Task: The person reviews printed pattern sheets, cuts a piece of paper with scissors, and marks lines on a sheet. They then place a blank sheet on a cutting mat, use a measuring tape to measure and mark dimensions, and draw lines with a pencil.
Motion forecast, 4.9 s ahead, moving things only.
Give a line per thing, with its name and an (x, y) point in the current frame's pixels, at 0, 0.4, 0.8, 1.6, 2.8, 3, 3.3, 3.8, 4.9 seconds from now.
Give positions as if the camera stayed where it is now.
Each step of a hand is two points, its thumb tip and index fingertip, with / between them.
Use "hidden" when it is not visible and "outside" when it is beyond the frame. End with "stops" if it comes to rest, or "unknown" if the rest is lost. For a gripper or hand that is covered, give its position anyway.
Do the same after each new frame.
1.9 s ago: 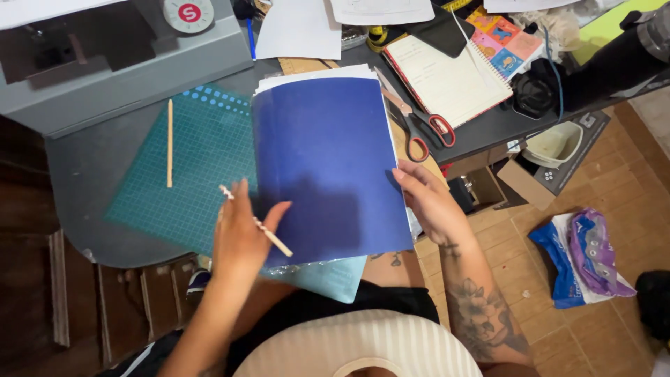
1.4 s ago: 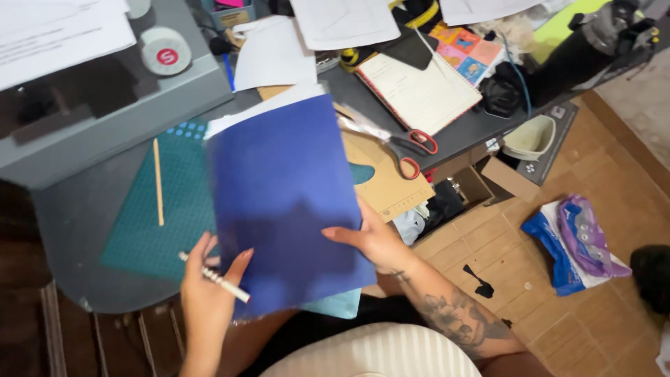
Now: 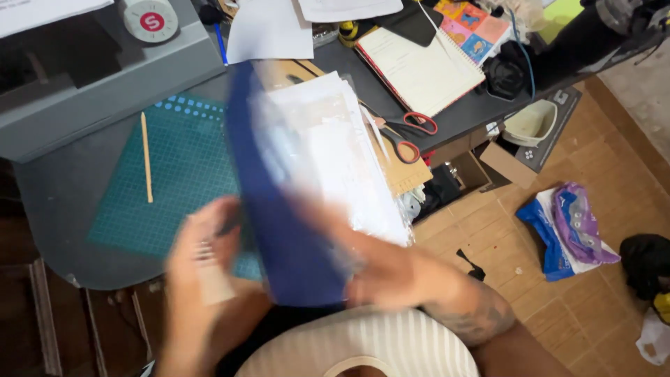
blue folder with plastic sleeves: (309, 188) (234, 213) (230, 216) (243, 216) stops
white pencil with red pattern: (209, 270) (53, 328) (68, 325) (94, 270) (117, 261) (154, 264) (168, 265) (186, 191) (113, 78)
printed pattern sheet: hidden hidden hidden hidden hidden hidden outside hidden (188, 34)
left hand: (274, 278)/(238, 201) (120, 277)/(88, 235) (105, 290)/(95, 284) (129, 243)/(88, 226) (161, 248)/(109, 214) (192, 248)/(168, 213) (201, 242)/(189, 216) (233, 177)/(215, 126) (115, 3)/(113, 19)
right hand: (355, 300)/(301, 203) (339, 204)/(358, 159) (334, 234)/(356, 163) (315, 214)/(330, 169) (443, 83)/(459, 60) (480, 24)/(490, 7) outside unknown

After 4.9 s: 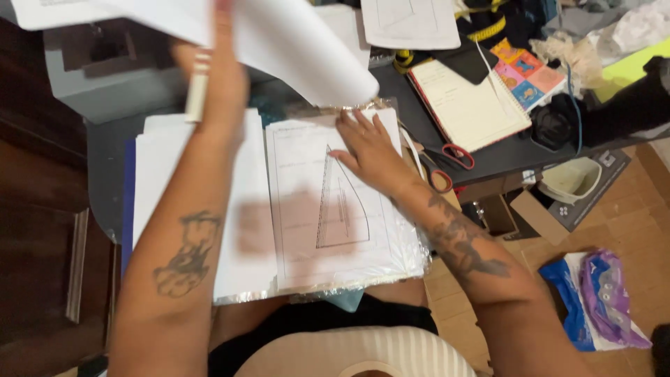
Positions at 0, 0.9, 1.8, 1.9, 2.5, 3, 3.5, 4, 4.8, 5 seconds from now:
white pencil with red pattern: (200, 68) (287, 36) (289, 61) (287, 62) (286, 63) (278, 63) (186, 180) (295, 60) (282, 105) (284, 108)
printed pattern sheet: (277, 42) (323, 20) (322, 31) (320, 31) (316, 31) (312, 30) (204, 85) (331, 47) (324, 107) (323, 100)
left hand: (221, 7)/(212, 19) outside (286, 20)/outside (292, 13)/outside (290, 19)/outside (277, 35)/(294, 12) (208, 106)/(205, 99) (319, 17)/(310, 24) (310, 82)/(311, 104) (309, 85)/(318, 79)
right hand: (330, 154)/(334, 118) (316, 151)/(324, 128) (299, 144)/(302, 130) (294, 146)/(304, 138) (282, 146)/(297, 134) (276, 147)/(293, 132) (283, 146)/(291, 131) (331, 155)/(331, 147) (335, 105)/(362, 86) (313, 90)/(357, 40)

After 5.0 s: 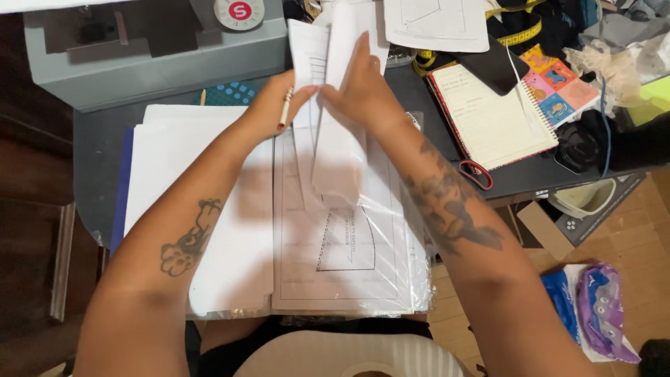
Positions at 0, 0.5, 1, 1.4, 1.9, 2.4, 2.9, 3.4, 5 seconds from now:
blue folder with plastic sleeves: (274, 218) (274, 218) (274, 218) (274, 218) (274, 218) (274, 218) (274, 218) (274, 218) (249, 218)
white pencil with red pattern: (286, 108) (260, 77) (240, 86) (248, 100) (251, 104) (259, 109) (305, 129) (275, 157) hidden
printed pattern sheet: (330, 105) (329, 101) (329, 108) (329, 118) (331, 145) (336, 177) (355, 195) stops
black smartphone: (494, 70) (494, 70) (494, 70) (494, 70) (494, 70) (494, 70) (488, 50) (472, 57) (482, 100)
left hand: (315, 84)/(325, 77) (295, 77)/(300, 67) (291, 92)/(295, 67) (302, 93)/(297, 84) (301, 119)/(299, 104) (278, 108)/(284, 79) (328, 129)/(332, 111) (301, 152)/(309, 132) (97, 237)/(95, 216)
right hand: (319, 89)/(372, 35) (369, 101)/(364, 69) (376, 128)/(356, 100) (326, 138)/(344, 145) (347, 58)/(343, 32) (333, 89)/(319, 92) (461, 76)/(499, 14) (454, 82)/(498, 21) (491, 148)/(534, 124)

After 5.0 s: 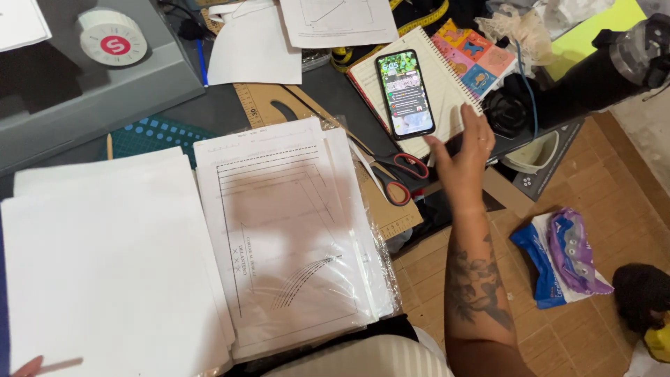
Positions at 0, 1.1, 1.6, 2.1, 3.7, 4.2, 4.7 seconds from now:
blue folder with plastic sleeves: (209, 257) hidden (256, 244) (297, 247) (465, 98) hidden hidden
white pencil with red pattern: hidden hidden (149, 344) (202, 305) (185, 270) (167, 292) (201, 328)
green cutting mat: (157, 138) (157, 138) (157, 138) (157, 138) (157, 138) (157, 138) (201, 235)
right hand: (430, 139)/(465, 109) (262, 175)/(267, 147) (275, 266)/(248, 244) (377, 220)/(368, 203) (557, 129)/(568, 95) unknown

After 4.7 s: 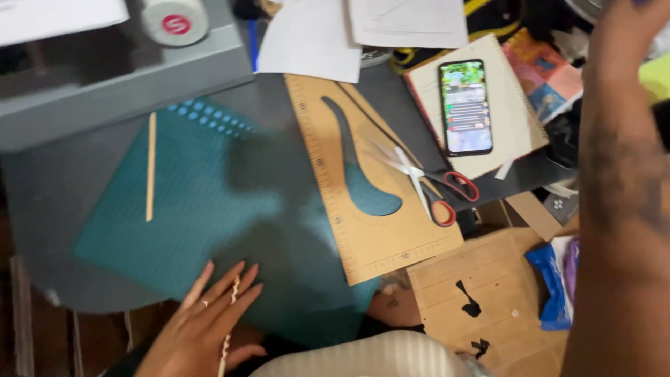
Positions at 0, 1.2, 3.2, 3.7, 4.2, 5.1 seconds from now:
white pencil with red pattern: (229, 327) (246, 336) hidden hidden (162, 244) (160, 289)
green cutting mat: (230, 225) (239, 242) (243, 199) stops
wooden curved pattern ruler: (366, 173) (349, 177) (364, 168) stops
blank white paper sheet: hidden hidden hidden hidden outside (257, 228)
left hand: (261, 344)/(265, 283) (250, 311)/(263, 286) unknown

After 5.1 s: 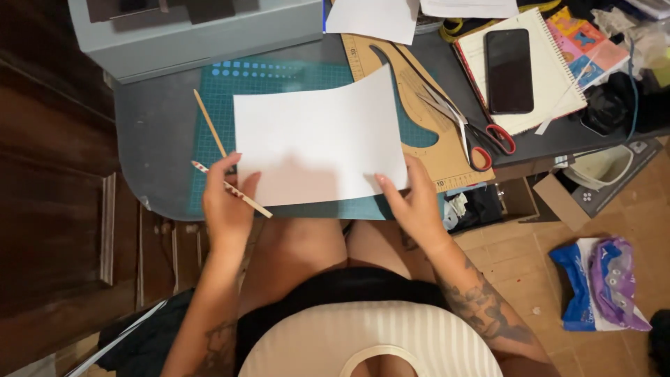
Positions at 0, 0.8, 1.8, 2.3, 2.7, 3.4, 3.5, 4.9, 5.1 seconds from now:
white pencil with red pattern: (231, 190) (263, 86) (291, 222) (246, 236) (283, 244) (261, 227) (258, 226) (287, 243) (265, 239)
green cutting mat: (309, 141) (309, 141) (309, 141) (303, 154) (296, 134) stops
wooden curved pattern ruler: (408, 110) (408, 122) (402, 122) (407, 117) (410, 111) (408, 110) (407, 110) (419, 104) (418, 103)
blank white paper sheet: (319, 141) (312, 151) (316, 145) (315, 168) (315, 158) (304, 148) (303, 148) (323, 161) (325, 160)
left hand: (255, 172)/(234, 153) (272, 82)/(288, 77) (304, 211)/(318, 191) (267, 217)/(289, 212) (293, 226)/(306, 213) (279, 210)/(293, 201) (275, 208)/(288, 200) (300, 226)/(312, 217) (281, 218)/(300, 212)
right hand: (381, 178)/(396, 152) (419, 215)/(429, 150) (391, 218)/(400, 155) (403, 210)/(410, 148) (408, 200)/(417, 140) (417, 186)/(417, 156) (425, 179)/(420, 157) (462, 166)/(440, 143) (459, 166)/(439, 147)

